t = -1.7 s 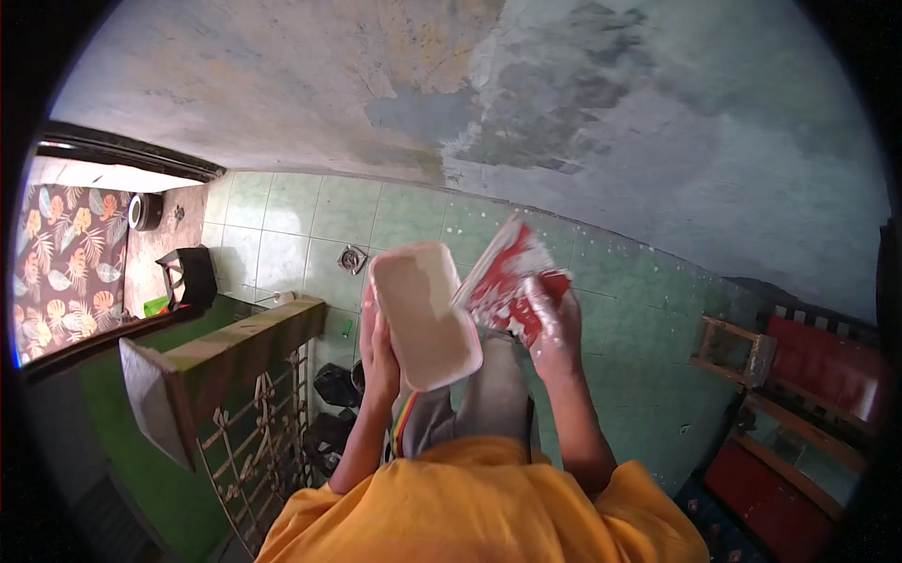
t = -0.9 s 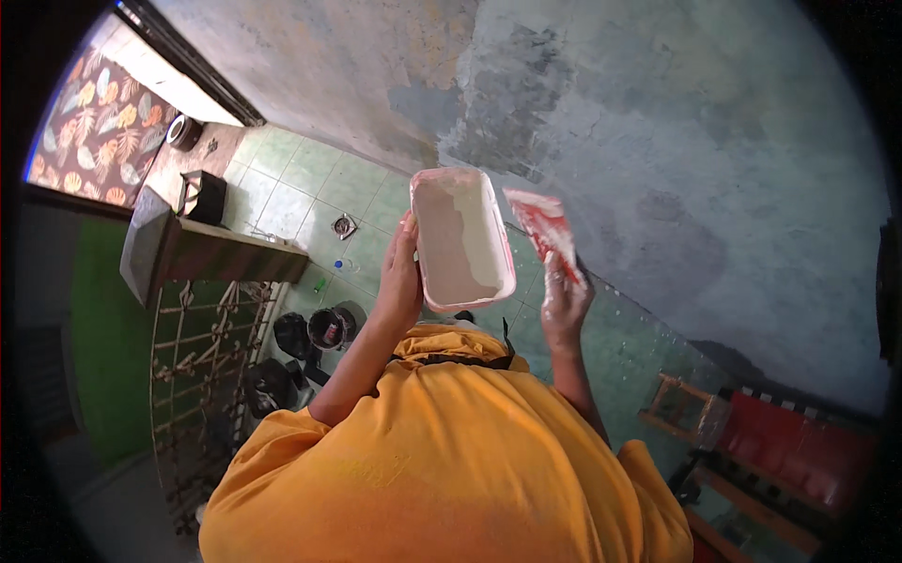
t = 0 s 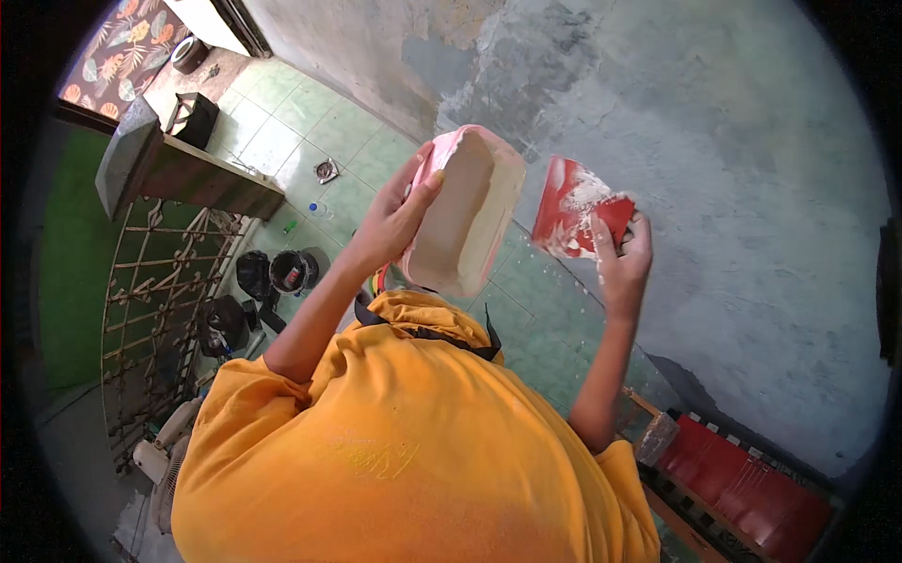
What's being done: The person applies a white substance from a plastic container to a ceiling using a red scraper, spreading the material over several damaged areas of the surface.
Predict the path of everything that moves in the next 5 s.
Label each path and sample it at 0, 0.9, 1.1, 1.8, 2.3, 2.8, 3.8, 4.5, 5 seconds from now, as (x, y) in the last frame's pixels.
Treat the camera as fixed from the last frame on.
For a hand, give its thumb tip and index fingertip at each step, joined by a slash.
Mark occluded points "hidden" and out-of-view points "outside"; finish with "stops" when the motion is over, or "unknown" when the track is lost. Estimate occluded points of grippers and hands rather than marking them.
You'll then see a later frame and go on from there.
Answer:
pink plastic container: (462, 211) (454, 208) (450, 209) (412, 167) (361, 136) (360, 123) (347, 132) (352, 127) (356, 121)
red scraper: (578, 211) (504, 248) (478, 267) (526, 178) (532, 138) (544, 156) (556, 145) (570, 110) (581, 128)
left hand: (429, 167)/(433, 144) (482, 165)/(463, 151) (473, 169)/(465, 169) (379, 133)/(386, 131) (341, 96)/(357, 99) (342, 81)/(361, 90) (331, 88)/(351, 97) (340, 83)/(361, 91) (342, 76)/(363, 81)
right hand: (597, 213)/(602, 205) (513, 226)/(515, 207) (484, 245)/(481, 230) (536, 183)/(535, 180) (536, 132)/(536, 135) (546, 154)/(550, 156) (562, 137)/(567, 141) (579, 108)/(583, 109) (582, 129)/(586, 127)

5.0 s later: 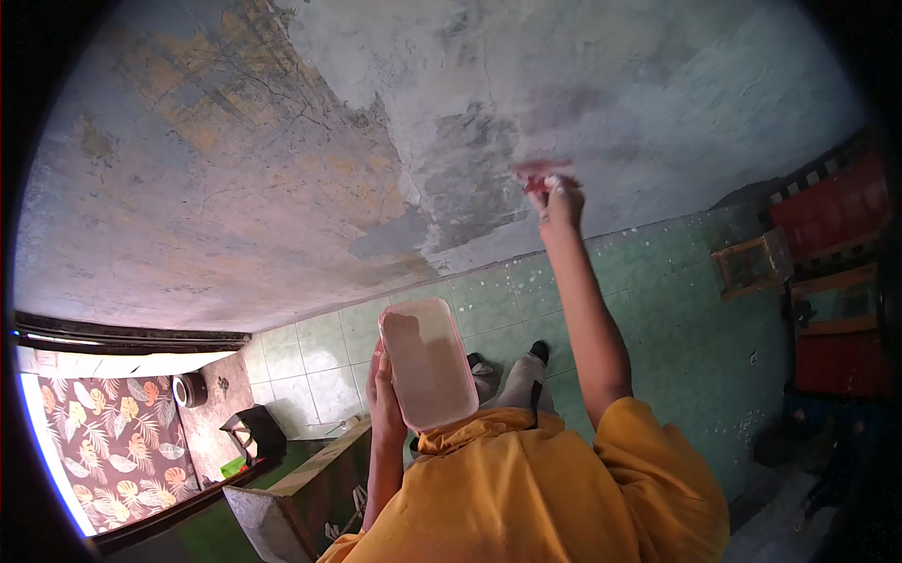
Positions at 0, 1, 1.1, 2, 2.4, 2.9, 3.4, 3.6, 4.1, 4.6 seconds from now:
pink plastic container: (428, 365) (421, 370) (416, 373) (425, 369) (422, 373) (425, 370) (431, 370) (432, 374) (440, 371) (453, 341)
red scraper: (543, 175) (525, 155) (534, 127) (561, 143) (521, 149) (539, 162) (549, 136) (533, 178) (542, 160) (537, 253)
left hand: (381, 353)/(388, 331) (373, 362)/(379, 340) (368, 366)/(373, 342) (376, 359)/(384, 336) (372, 367)/(378, 343) (376, 362)/(382, 339) (381, 362)/(385, 338) (383, 363)/(388, 341) (390, 361)/(398, 337) (403, 332)/(408, 307)
right hand: (544, 175)/(544, 170) (529, 143)/(533, 139) (542, 118)/(540, 116) (565, 148)/(565, 143) (520, 141)/(521, 137) (539, 151)/(539, 147) (550, 160)/(547, 127) (536, 194)/(533, 165) (544, 176)/(539, 148) (555, 256)/(547, 248)

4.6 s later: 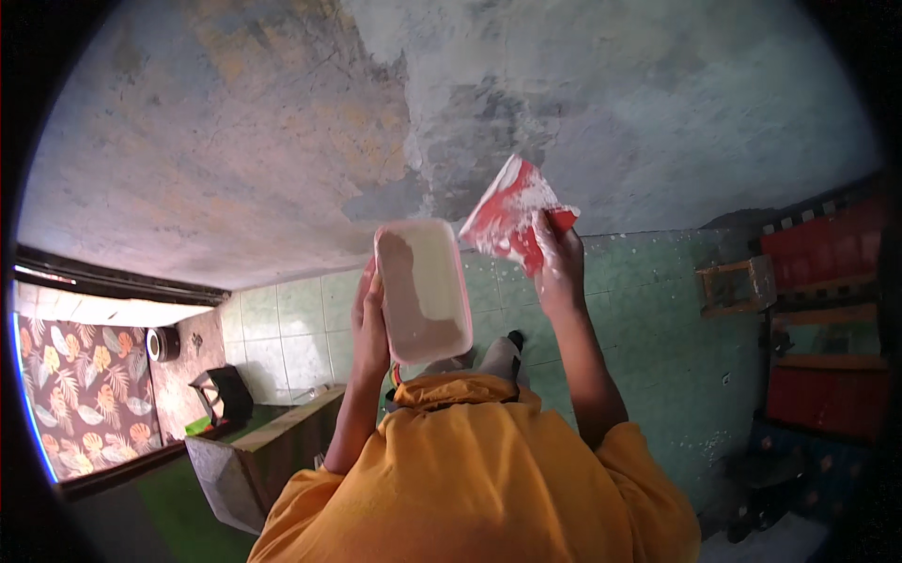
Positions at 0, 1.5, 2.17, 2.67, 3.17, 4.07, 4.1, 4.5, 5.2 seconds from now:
pink plastic container: (423, 291) (583, 299) (592, 306) (578, 302) (598, 303) (573, 302) (571, 301) (576, 304) (580, 308)
red scraper: (516, 214) (611, 290) (651, 286) (625, 301) (609, 271) (594, 303) (593, 303) (592, 270) (584, 281)
left hand: (374, 274)/(384, 254) (568, 305)/(544, 277) (565, 319)/(538, 287) (555, 323)/(538, 291) (580, 324)/(548, 293) (556, 327)/(538, 295) (554, 327)/(536, 295) (548, 326)/(533, 294) (552, 326)/(533, 289)
right hand: (533, 218)/(526, 211) (616, 293)/(617, 261) (656, 283)/(659, 253) (630, 299)/(624, 268) (621, 285)/(611, 257) (601, 306)/(586, 275) (600, 305)/(586, 274) (599, 279)/(584, 243) (599, 288)/(581, 261)

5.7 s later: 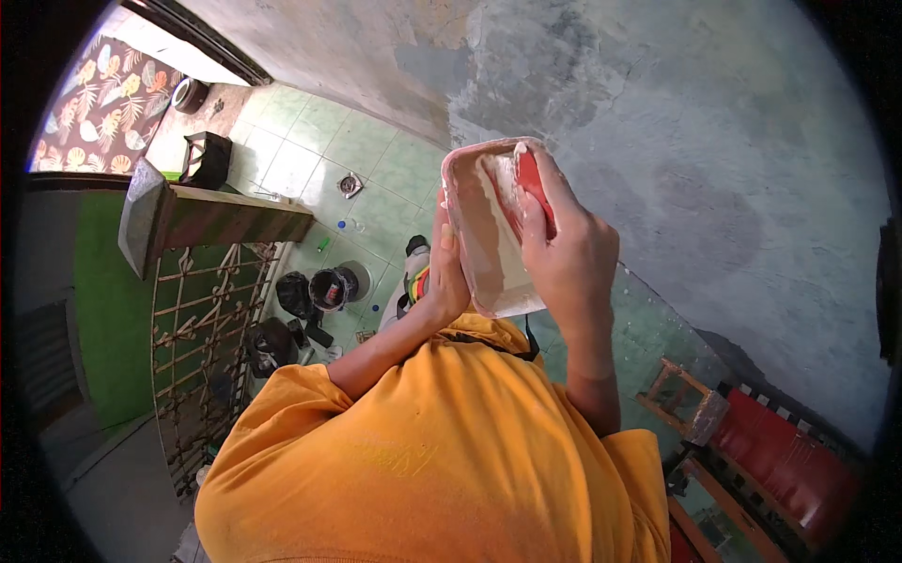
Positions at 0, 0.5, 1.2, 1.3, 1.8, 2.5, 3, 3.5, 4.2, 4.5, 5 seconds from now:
pink plastic container: (493, 225) (491, 225) (484, 208) (481, 201) (419, 164) (425, 185) (441, 228) (368, 192) (345, 175) (349, 167) (335, 164)
red scraper: (517, 187) (500, 208) (536, 201) (547, 198) (524, 163) (514, 210) (549, 203) (600, 82) (623, 102) (619, 97) (640, 64)
left hand: (440, 214)/(464, 178) (440, 216)/(458, 183) (437, 189)/(448, 164) (432, 182)/(443, 159) (368, 146)/(385, 120) (378, 147)/(408, 131) (394, 194)/(425, 185) (333, 164)/(358, 161) (307, 148)/(333, 146) (311, 142)/(338, 140) (297, 141)/(323, 137)
right hand: (523, 196)/(522, 148) (518, 217)/(511, 172) (550, 184)/(573, 167) (563, 183)/(585, 169) (543, 142)/(566, 138) (534, 200)/(544, 194) (563, 210)/(565, 204) (616, 76)/(617, 76) (629, 97)/(634, 97) (626, 101)/(630, 100) (648, 61)/(651, 59)

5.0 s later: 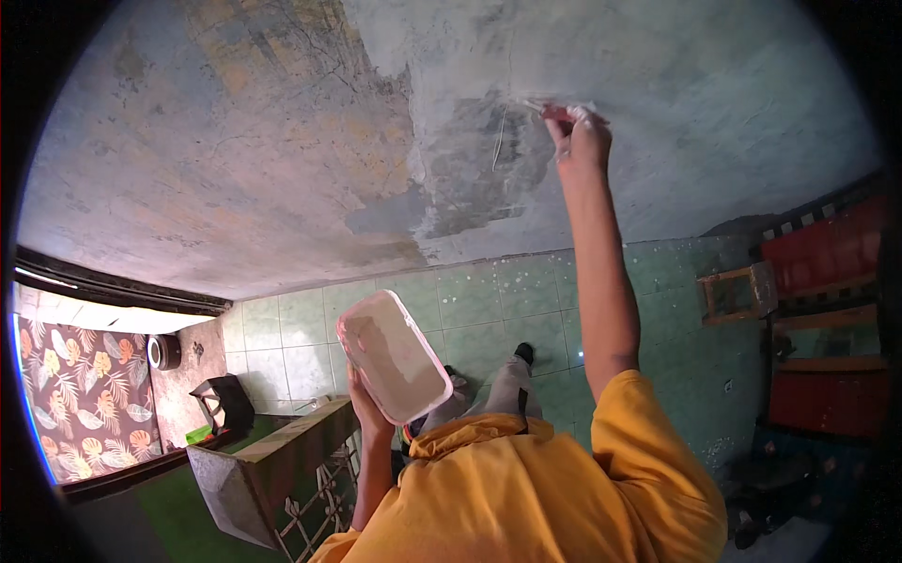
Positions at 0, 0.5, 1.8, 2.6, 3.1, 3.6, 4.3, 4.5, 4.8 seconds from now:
pink plastic container: (395, 358) (395, 366) (400, 343) (535, 304) (527, 318) (430, 345) (399, 307) (418, 309) (436, 309)
red scraper: (564, 113) (506, 174) (475, 197) (578, 286) (547, 227) (464, 166) (479, 239) (505, 260) (521, 268)
left hand: (349, 361)/(364, 342) (351, 372)/(364, 351) (347, 348)/(360, 321) (480, 316)/(481, 282) (480, 331)/(478, 299) (379, 361)/(387, 329) (338, 302)/(354, 272) (366, 281)/(376, 251) (414, 274)/(410, 239)
right hand: (568, 106)/(568, 102) (508, 168)/(509, 165) (503, 198)/(497, 187) (591, 301)/(581, 282) (555, 229)/(547, 226) (462, 157)/(463, 154) (503, 233)/(503, 222) (517, 243)/(528, 235) (525, 247)/(535, 225)

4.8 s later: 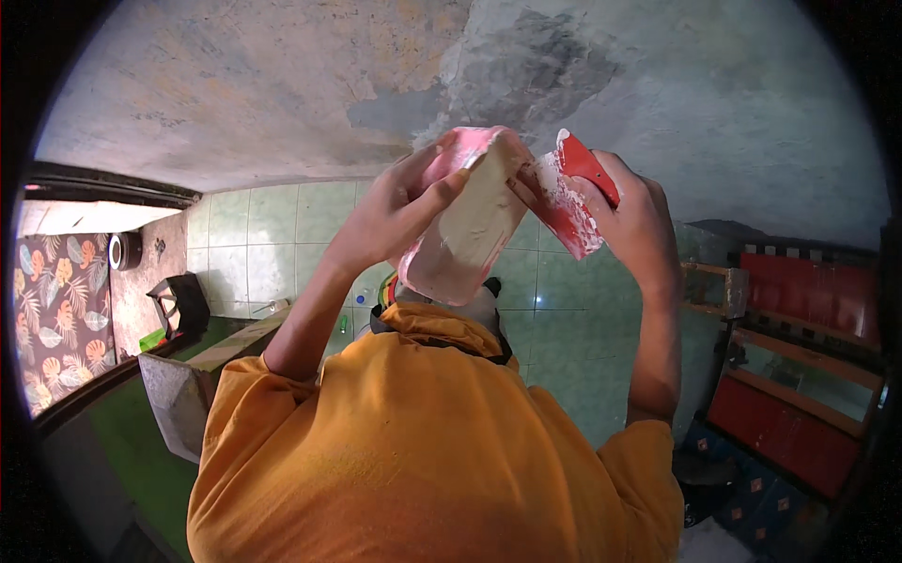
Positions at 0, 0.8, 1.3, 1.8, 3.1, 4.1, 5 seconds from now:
pink plastic container: (465, 215) (528, 217) (507, 231) (477, 187) (441, 179) (471, 261) (422, 266)
red scraper: (567, 194) (565, 259) (560, 272) (605, 135) (739, 68) (587, 118) (624, 42)
left hand: (455, 169)/(446, 134) (534, 171)/(521, 168) (485, 212)/(472, 198) (431, 177)/(433, 162) (396, 153)/(407, 144) (427, 254)/(432, 236) (374, 254)/(377, 235)
right hand: (578, 174)/(590, 155) (563, 239)/(551, 225) (570, 246)/(554, 243) (615, 138)/(608, 130) (742, 74)/(743, 67) (589, 129)/(593, 103) (620, 60)/(624, 34)

